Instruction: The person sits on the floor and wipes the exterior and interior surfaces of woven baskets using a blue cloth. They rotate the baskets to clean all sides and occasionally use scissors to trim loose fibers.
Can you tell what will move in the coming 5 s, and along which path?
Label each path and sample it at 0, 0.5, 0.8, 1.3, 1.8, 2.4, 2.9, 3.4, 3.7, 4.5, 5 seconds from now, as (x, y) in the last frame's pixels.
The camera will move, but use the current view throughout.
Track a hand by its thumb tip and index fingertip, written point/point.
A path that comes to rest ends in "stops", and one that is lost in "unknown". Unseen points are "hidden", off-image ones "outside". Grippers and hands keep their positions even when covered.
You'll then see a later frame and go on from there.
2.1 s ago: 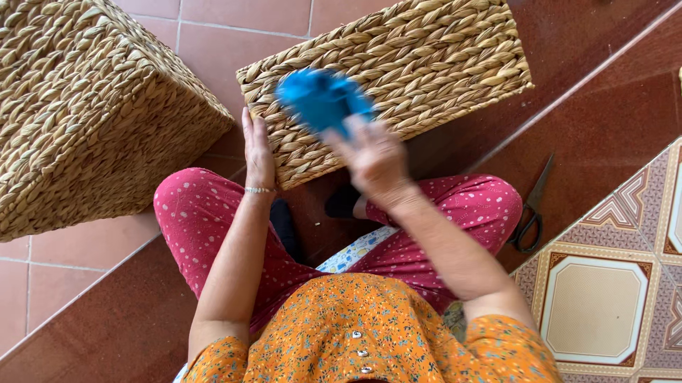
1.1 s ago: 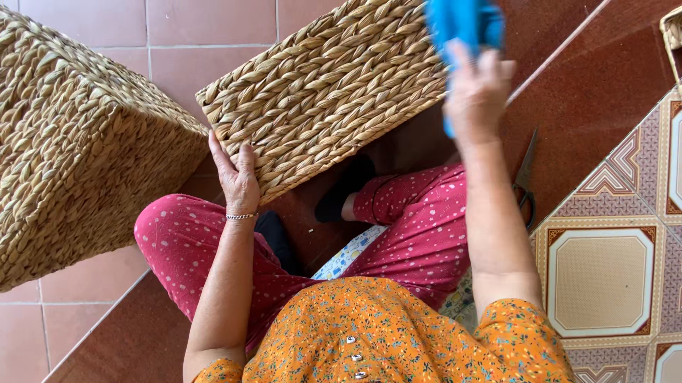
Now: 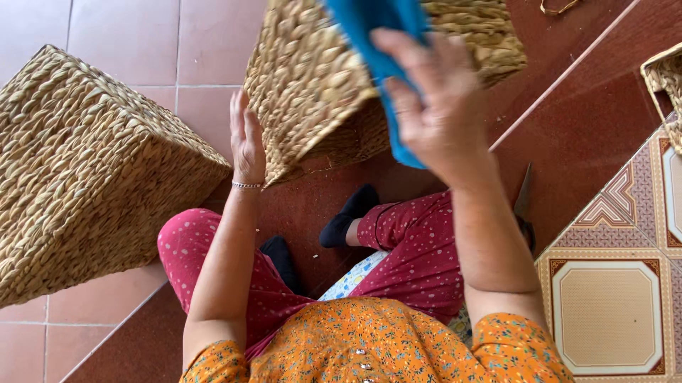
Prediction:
woven rectangular basket: (357, 80) (291, 92) (268, 105) (266, 113) (295, 122) (290, 134) (267, 119) (279, 106) (272, 109) (262, 99) (272, 104)
blue cloth: (384, 48) (387, 32) (330, 12) outside (148, 132) (261, 54) (352, 4) (221, 156) (339, 85) (386, 137) (368, 140)
left hand: (248, 114)/(241, 93) (217, 87)/(166, 37) (206, 119)/(159, 84) (197, 134)/(159, 103) (185, 148)/(165, 124) (198, 150)/(172, 129) (231, 170)/(171, 142) (255, 174)/(180, 140) (236, 167)/(170, 135) (226, 130)/(203, 107) (240, 114)/(213, 82)
right hand: (380, 69)/(379, 36) (408, 80)/(392, 49) (350, 53)/(328, 28) (338, 31)/outside (203, 161)/(166, 154) (289, 101)/(260, 79) (370, 42)/(345, 19) (266, 201)/(227, 186) (364, 132)/(342, 112) (380, 137)/(394, 118) (354, 155)/(370, 131)

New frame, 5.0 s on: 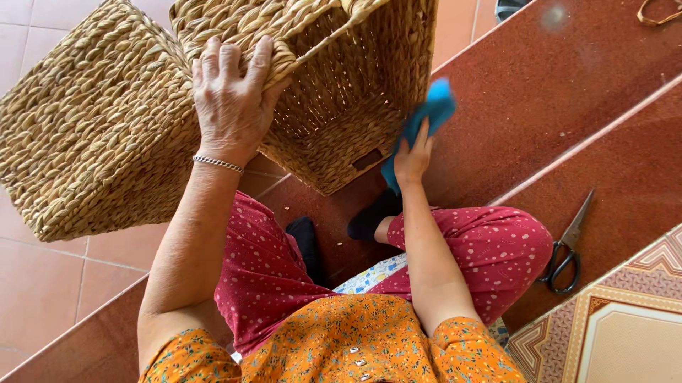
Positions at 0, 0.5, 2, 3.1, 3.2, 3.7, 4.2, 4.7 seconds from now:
woven rectangular basket: (325, 74) (330, 62) (384, 102) (386, 99) (387, 98) (395, 101) (383, 108) (373, 119)
blue cloth: (423, 126) (433, 141) (406, 161) (337, 160) (421, 138) (317, 176) (595, 141) (574, 143)
left hand: (288, 82)/(263, 41) (251, 31)/(232, 21) (276, 143)/(278, 140) (261, 140)/(277, 135) (261, 139)/(276, 135) (273, 137)/(278, 137) (446, 170)/(444, 167) (450, 179)/(446, 180)
right hand: (404, 140)/(428, 116) (434, 134)/(441, 118) (406, 195)/(401, 168) (352, 189)/(346, 158) (424, 169)/(426, 138) (332, 199)/(323, 171) (580, 152)/(621, 129) (561, 155)/(589, 134)

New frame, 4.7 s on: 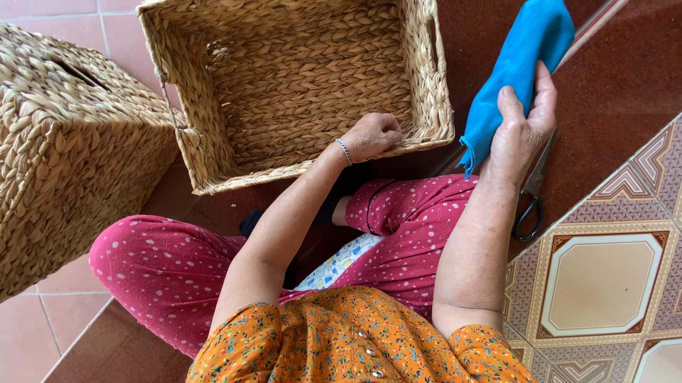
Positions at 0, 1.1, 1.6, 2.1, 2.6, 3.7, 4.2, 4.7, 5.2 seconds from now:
blue cloth: (520, 74) (504, 72) (495, 77) (581, 57) (536, 76) (505, 76) (481, 84) (464, 109) (459, 101)
left hand: (399, 137)/(396, 138) (398, 146)/(398, 144) (394, 145)/(396, 143) (395, 111)/(389, 111) (425, 138)/(420, 134) (418, 149)/(406, 146) (423, 144)/(421, 141) (423, 158)/(425, 156) (426, 162)/(423, 160)
right hand: (507, 92)/(536, 59) (492, 98)/(521, 63) (483, 101)/(509, 67) (554, 83)/(597, 47) (526, 93)/(555, 62) (496, 103)/(514, 68) (474, 107)/(486, 72) (446, 128)/(462, 92) (440, 128)/(457, 89)

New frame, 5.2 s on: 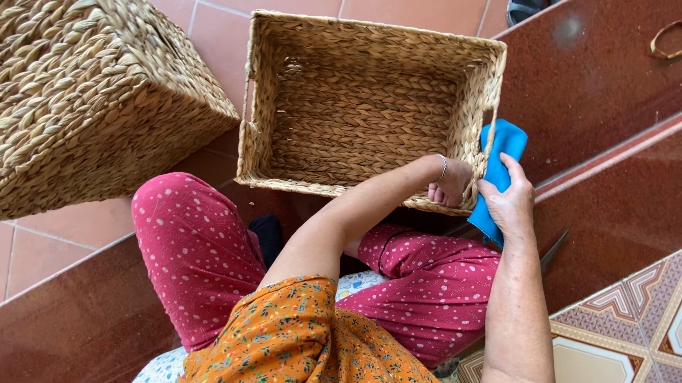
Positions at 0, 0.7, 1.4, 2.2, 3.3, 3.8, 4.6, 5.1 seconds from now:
woven rectangular basket: (368, 112) (397, 100) (385, 88) (379, 102) (382, 105) (364, 106) (350, 114) (354, 114)
blue cloth: (498, 165) (340, 152) (328, 150) (545, 147) (508, 153) stops
black-handled scissors: (553, 251) (553, 251) (553, 251) (553, 251) (562, 267) (457, 249) (325, 221) (309, 223)
left hand: (451, 208)/(448, 206) (281, 175)/(262, 137) (300, 170)/(292, 153) (372, 181)/(375, 176) (379, 169)/(377, 167) (317, 180)/(312, 168) (308, 186)/(300, 168) (310, 186)/(300, 169)
right hand: (479, 181)/(503, 154) (331, 195)/(332, 167) (340, 187)/(335, 160) (522, 182)/(556, 160) (535, 276)/(568, 279) (463, 272)/(483, 229) (390, 235)/(413, 198) (406, 219)/(427, 207)

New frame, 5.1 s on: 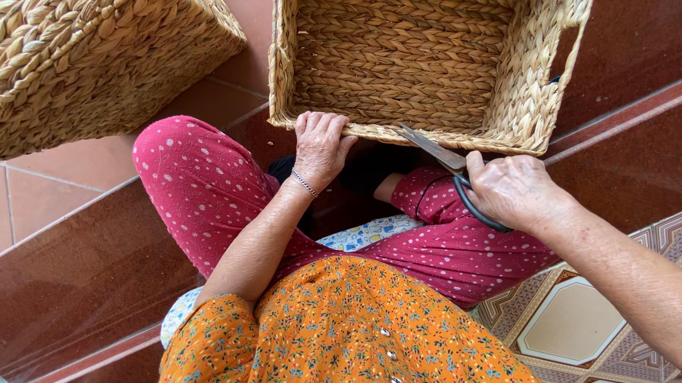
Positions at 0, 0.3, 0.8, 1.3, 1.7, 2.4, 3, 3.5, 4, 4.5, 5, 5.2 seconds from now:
woven rectangular basket: (416, 59) (414, 58) (421, 54) (427, 52) (431, 43) (455, 26) (466, 63) (461, 21) outside (473, 1) outside (476, 12)
blue cloth: (564, 117) (564, 117) (564, 117) (564, 117) (564, 117) (645, 99) outside outside (303, 62) outside (377, 3) outside
black-handled scissors: (456, 170) (468, 170) outside (617, 255) outside stops
left hand: (354, 139)/(346, 119) (352, 137)/(345, 118) (419, 144)/(427, 127) (427, 148)/(433, 145) (416, 147)/(424, 119) (388, 67)/(354, 79) outside/(404, 1) (357, 104)/(281, 34) (348, 109)/(316, 41) (366, 125)/(287, 35) (354, 123)/(282, 41) (366, 128)/(287, 38)
right hand: (464, 180)/(487, 169) (480, 182)/(492, 167) (621, 200)/(635, 203) (543, 259)/(561, 260) (547, 180)/(577, 145) (623, 105)/(645, 95) (610, 22)/outside outside (336, 78)/(320, 35) outside (433, 37)/(405, 3) outside

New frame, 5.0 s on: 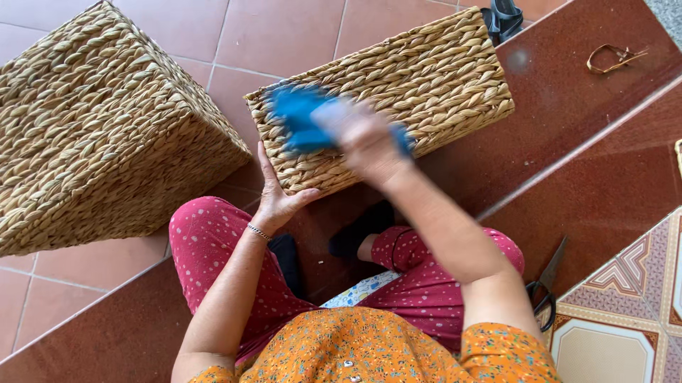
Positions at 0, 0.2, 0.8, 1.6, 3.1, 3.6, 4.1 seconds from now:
woven rectangular basket: (382, 101) (379, 111) (379, 103) (374, 103) (399, 135) (392, 131) (399, 135)
blue cloth: (309, 117) (500, 45) (337, 126) (377, 98) (403, 91) (479, 87) (287, 135)
left hand: (316, 195)/(258, 149) (323, 196)/(260, 146) (314, 192)/(255, 139) (307, 190)/(251, 139) (297, 140)/(288, 129) (318, 163)/(291, 143) (332, 173)/(301, 142)
right hand: (353, 130)/(325, 114) (499, 66)/(506, 34) (372, 146)/(353, 127) (404, 117)/(391, 97) (409, 120)/(411, 99) (489, 115)/(491, 92) (307, 162)/(291, 135)

